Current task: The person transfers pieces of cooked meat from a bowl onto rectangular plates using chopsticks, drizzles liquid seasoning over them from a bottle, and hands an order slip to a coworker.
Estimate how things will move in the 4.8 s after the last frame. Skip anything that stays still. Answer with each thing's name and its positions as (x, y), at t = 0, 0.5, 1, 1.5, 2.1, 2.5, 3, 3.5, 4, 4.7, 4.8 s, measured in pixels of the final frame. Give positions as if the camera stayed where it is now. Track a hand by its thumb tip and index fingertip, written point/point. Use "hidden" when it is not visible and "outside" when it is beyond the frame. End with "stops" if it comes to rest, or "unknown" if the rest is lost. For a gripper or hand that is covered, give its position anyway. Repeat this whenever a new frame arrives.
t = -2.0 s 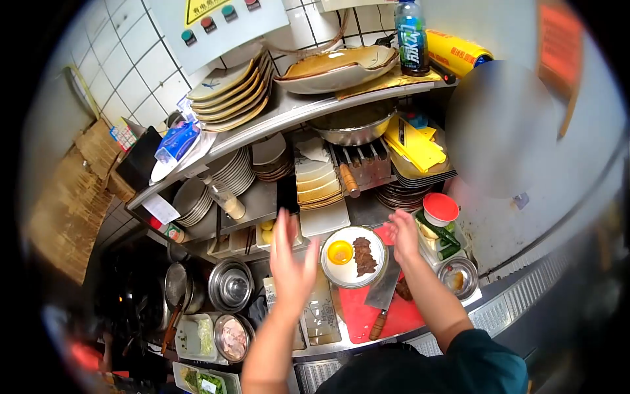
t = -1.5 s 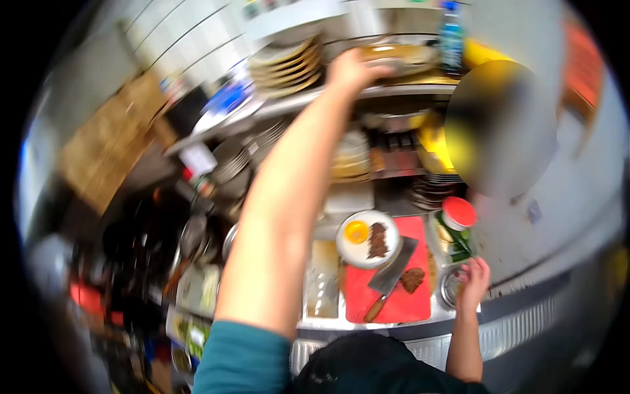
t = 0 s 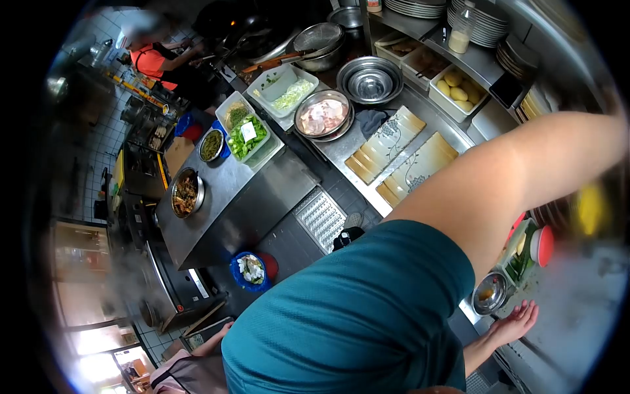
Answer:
white paper order slip: (248, 131) (248, 131) (247, 131) (241, 112) (325, 14) outside hidden hidden hidden hidden hidden
steel bowl of braised ribs: (187, 192) (187, 192) (187, 192) (187, 192) (187, 192) (187, 192) (187, 192) (187, 192) (185, 196) (190, 208) (192, 211)
pair of dark chopsticks: hidden hidden hidden hidden hidden hidden hidden (193, 179) (196, 192) (202, 210) (203, 214)
left hand: (616, 139)/(610, 114) (529, 156)/(537, 140) (241, 134)/(240, 127) (239, 118)/(239, 117) (256, 122)/(259, 120) (245, 178)/(247, 178) (231, 177)/(233, 175) (202, 188)/(208, 189) (206, 190)/(204, 194) (197, 219)/(203, 215) (199, 225)/(205, 220)
right hand: (532, 309)/(536, 305) (528, 267)/(534, 262) (426, 158)/(434, 150) (294, 126)/(304, 116) (337, 28)/(342, 28) outside outside (337, 102)/(347, 96) (333, 124)/(340, 118) (331, 124)/(336, 131) (330, 121)/(334, 126)

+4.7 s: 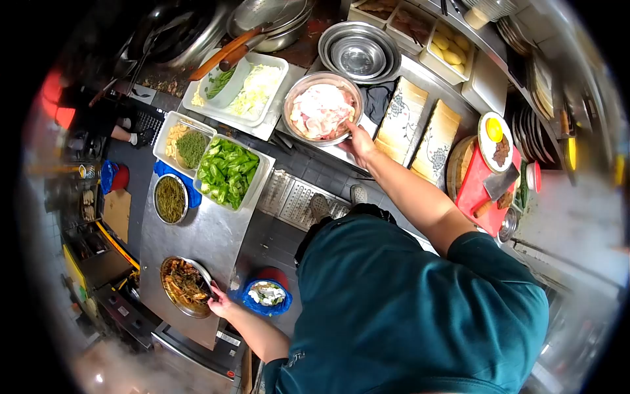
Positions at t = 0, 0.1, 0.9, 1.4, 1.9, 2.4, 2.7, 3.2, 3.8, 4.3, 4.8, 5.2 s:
steel bowl of braised ribs: (188, 287) (193, 289) (297, 199) (353, 168) (357, 159) stops
pair of dark chopsticks: (206, 283) (211, 287) (300, 245) (339, 199) (342, 193) (381, 171) (383, 172) (385, 157) (420, 139) (442, 121) (430, 132) (399, 139)
steel bowl of raw meat: (322, 108) (320, 107) (306, 99) stops
rectangular floral plate: (401, 119) (401, 119) (404, 125) (413, 128) stops
left hand: (208, 296)/(208, 285) (216, 302)/(215, 291) (291, 253)/(281, 237) (331, 199)/(329, 187) (331, 182)/(329, 181) (323, 181)/(328, 185) (322, 182)/(328, 186) (326, 186)/(328, 189) stops
right hand: (346, 121)/(345, 124) (346, 118)/(344, 120) (382, 152)/(388, 132) (418, 145)/(419, 135) (348, 195)/(341, 188) (382, 174)/(381, 168) (385, 176)/(383, 169) (409, 152)/(406, 152) (447, 143)/(441, 142) (462, 126)/(460, 127) (439, 132)/(436, 129) (416, 137)/(413, 136)

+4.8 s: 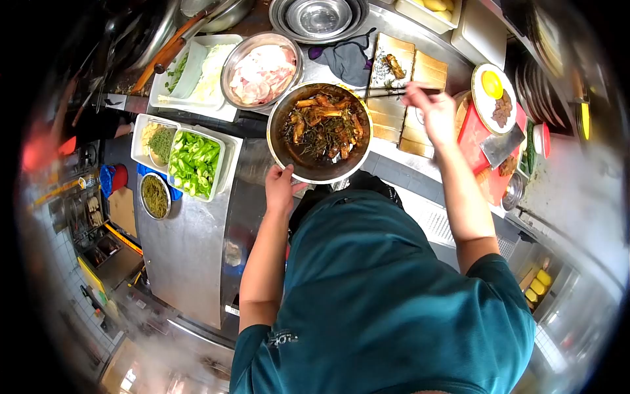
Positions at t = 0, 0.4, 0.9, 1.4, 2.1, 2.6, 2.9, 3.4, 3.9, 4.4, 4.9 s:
pair of dark chopsticks: (396, 92) (357, 104) (354, 110) (409, 91) (465, 93) (460, 83) (421, 83) (372, 97) (427, 89) (424, 108) (411, 108)
right hand: (411, 91)/(408, 87) (381, 99)/(379, 97) (363, 111)/(362, 106) (435, 92)/(431, 92) (483, 94)/(481, 97) (472, 81)/(472, 81) (444, 83)/(441, 78) (399, 90)/(395, 92) (437, 90)/(437, 88) (435, 111)/(435, 106) (431, 111)/(429, 105)

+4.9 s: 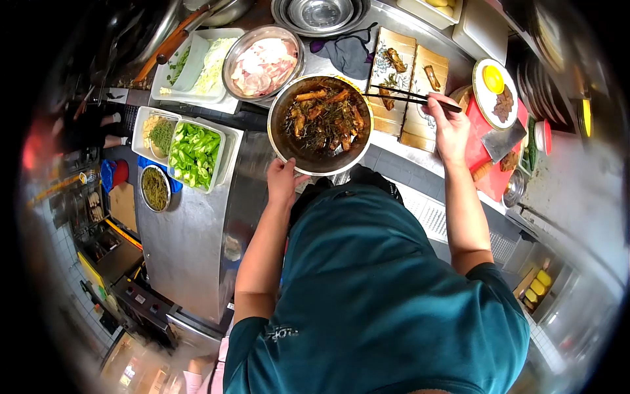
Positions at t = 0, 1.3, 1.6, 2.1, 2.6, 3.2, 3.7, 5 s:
pair of dark chopsticks: (411, 98) (457, 120) (449, 129) (454, 121) (356, 111) (371, 91) (426, 67) (350, 103)
right hand: (432, 102)/(430, 96) (469, 128)/(471, 127) (453, 139)/(455, 134) (468, 124)/(468, 122) (355, 115)/(353, 108) (398, 86)/(394, 87) (439, 62)/(437, 62) (349, 104)/(347, 101)

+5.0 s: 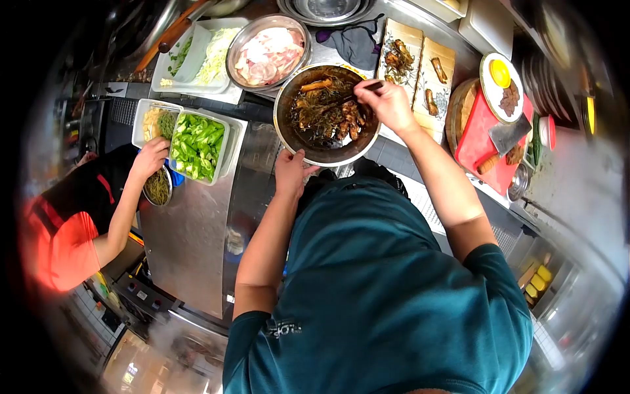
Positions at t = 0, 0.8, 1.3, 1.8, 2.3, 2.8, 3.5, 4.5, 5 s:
pair of dark chopsticks: (360, 93) (416, 88) (466, 94) (382, 107) (408, 101) (379, 101) (392, 98) (445, 83) (412, 105)
right hand: (359, 93)/(357, 90) (446, 87)/(442, 85) (482, 96)/(481, 93) (397, 103)/(393, 100) (433, 99)/(431, 97) (392, 97)/(390, 94) (415, 94)/(411, 92) (461, 85)/(459, 81) (426, 105)/(424, 101)

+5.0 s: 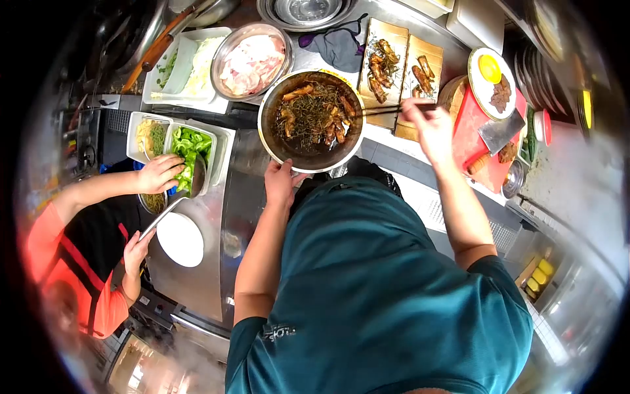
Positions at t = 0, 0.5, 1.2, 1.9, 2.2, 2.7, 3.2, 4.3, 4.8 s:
pair of dark chopsticks: (392, 109) (371, 131) (385, 126) (463, 99) (455, 96) (376, 130) (374, 135) (423, 64) (367, 103)
right hand: (406, 108)/(405, 104) (381, 132)/(380, 128) (410, 119)/(405, 121) (474, 99)/(473, 97) (468, 97)/(468, 95) (390, 126)/(387, 123) (395, 130)/(393, 130) (432, 62)/(432, 60) (382, 105)/(378, 97)

